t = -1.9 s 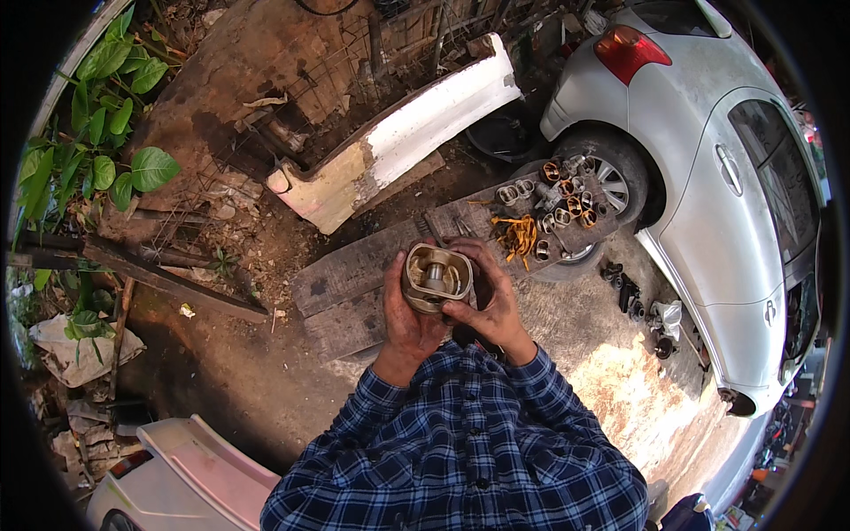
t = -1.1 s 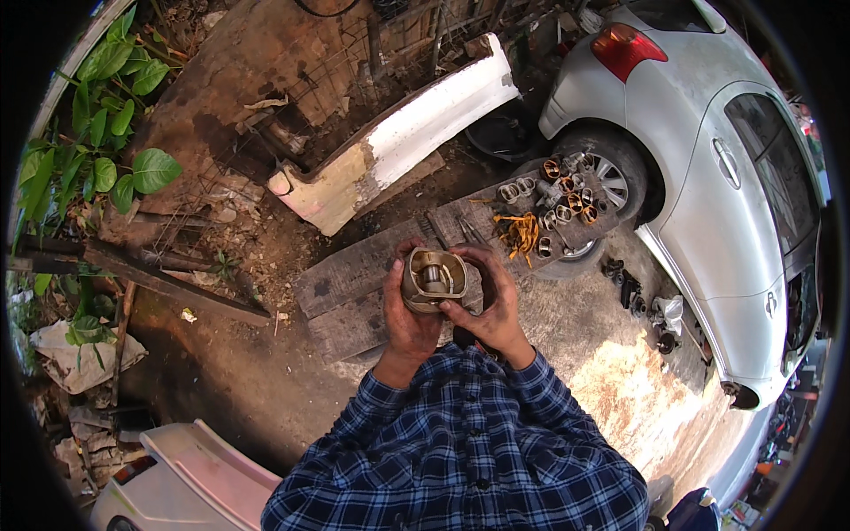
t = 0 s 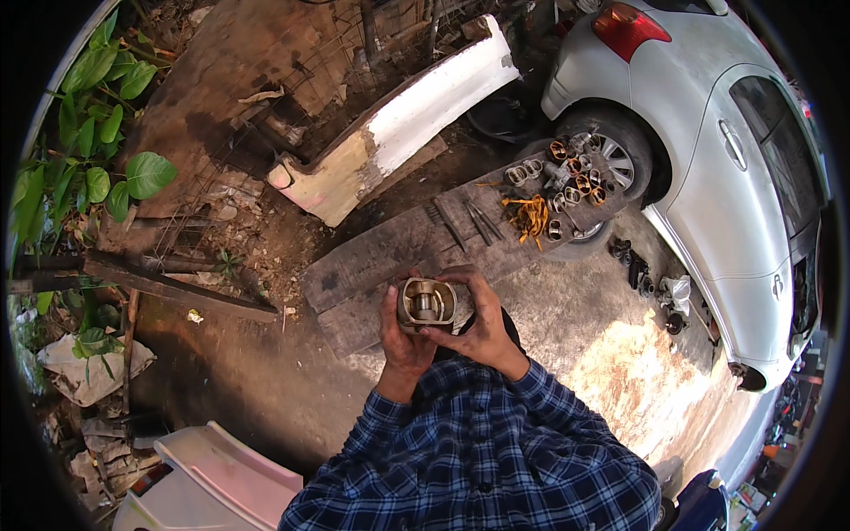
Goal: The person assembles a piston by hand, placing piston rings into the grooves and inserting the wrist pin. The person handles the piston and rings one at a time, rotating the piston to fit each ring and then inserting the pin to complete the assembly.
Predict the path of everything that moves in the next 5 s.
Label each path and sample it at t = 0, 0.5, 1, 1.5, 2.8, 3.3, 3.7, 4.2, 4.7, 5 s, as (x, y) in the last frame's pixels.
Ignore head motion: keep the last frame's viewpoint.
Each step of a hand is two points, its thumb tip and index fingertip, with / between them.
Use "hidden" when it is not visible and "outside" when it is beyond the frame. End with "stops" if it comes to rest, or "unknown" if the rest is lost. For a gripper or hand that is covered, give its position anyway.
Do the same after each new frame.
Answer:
metal piston with brownish interior: (428, 303) (500, 254) (515, 237) (445, 259) (369, 256) (361, 251) stops
left hand: (383, 288)/(414, 273) (457, 248)/(477, 234) (504, 249)/(481, 227) (454, 285)/(423, 256) (374, 274)/(358, 253) (369, 268)/(354, 246) (421, 251)/(418, 236) (503, 201)/(499, 192) (521, 190)/(512, 175) (516, 200)/(506, 178)
right hand: (421, 332)/(441, 276) (503, 283)/(505, 230) (524, 263)/(513, 217) (469, 276)/(441, 237) (382, 264)/(376, 242) (387, 249)/(384, 231) (442, 237)/(436, 226) (536, 197)/(531, 190) (537, 176)/(532, 171) (532, 178)/(527, 173)

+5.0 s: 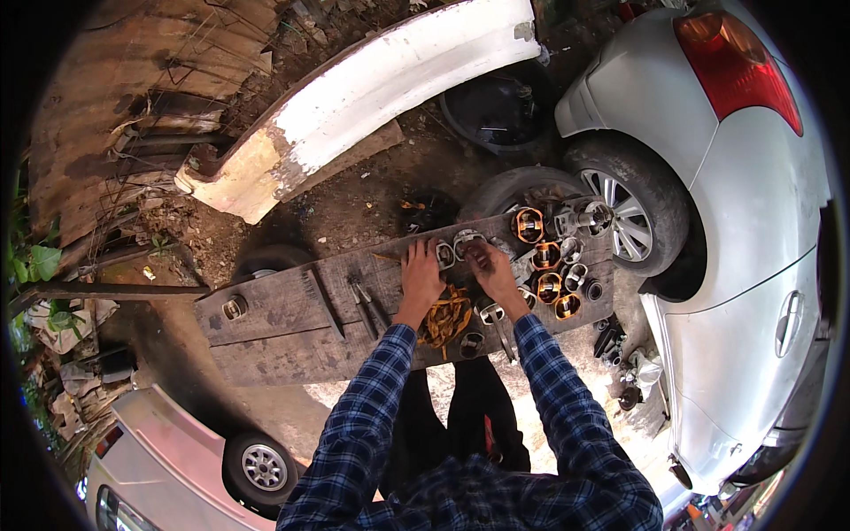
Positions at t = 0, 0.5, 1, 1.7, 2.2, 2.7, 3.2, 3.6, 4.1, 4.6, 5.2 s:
metal piston with dark crown: (442, 255) (415, 252) (330, 274) (283, 303) (257, 321) (264, 358) (270, 389) (261, 406) (223, 419) (231, 422) (227, 425)
dark metal pliers: (365, 305) (365, 305) (365, 305) (378, 298) (366, 325) (393, 376) (325, 501) (342, 513) (299, 530) (240, 525) outside
left hand: (441, 274)/(436, 239) (426, 265)/(404, 240) (344, 281)/(321, 266) (269, 318)/(283, 290) (243, 338)/(252, 301) (228, 349)/(251, 333) (219, 383)/(235, 352) (205, 395)/(225, 370) (170, 401)/(190, 389) (176, 397)/(198, 390) (176, 409)/(199, 387)
right hand: (469, 257)/(465, 245) (468, 250)/(462, 238) (389, 270)/(383, 263) (381, 315)/(392, 291) (370, 317)/(369, 322) (389, 347)/(378, 344) (321, 477)/(333, 466) (325, 483)/(341, 476) (281, 493)/(294, 491) (237, 499)/(248, 498) (225, 505)/(233, 503)

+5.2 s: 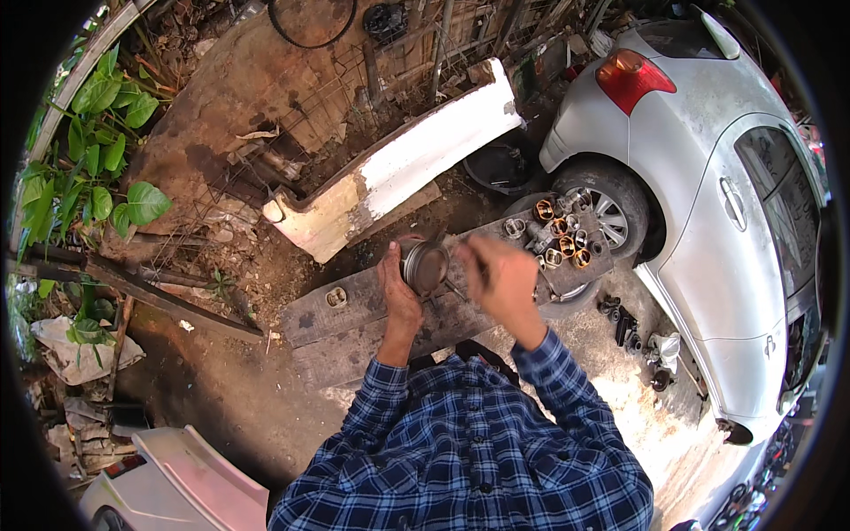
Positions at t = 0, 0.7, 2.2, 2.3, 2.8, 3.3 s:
metal piston with dark crown: (422, 265) (421, 284) (433, 273) stops
dark metal pliers: (475, 268) (530, 287) hidden hidden hidden hidden
left hand: (386, 247)/(404, 239) (380, 259)/(421, 246) (415, 247)/(428, 253) stops
right hand: (464, 252)/(472, 246) (512, 266)/(511, 254) (474, 297)/(461, 269) (476, 286)/(464, 258) (471, 287)/(463, 268) (471, 287)/(463, 268)

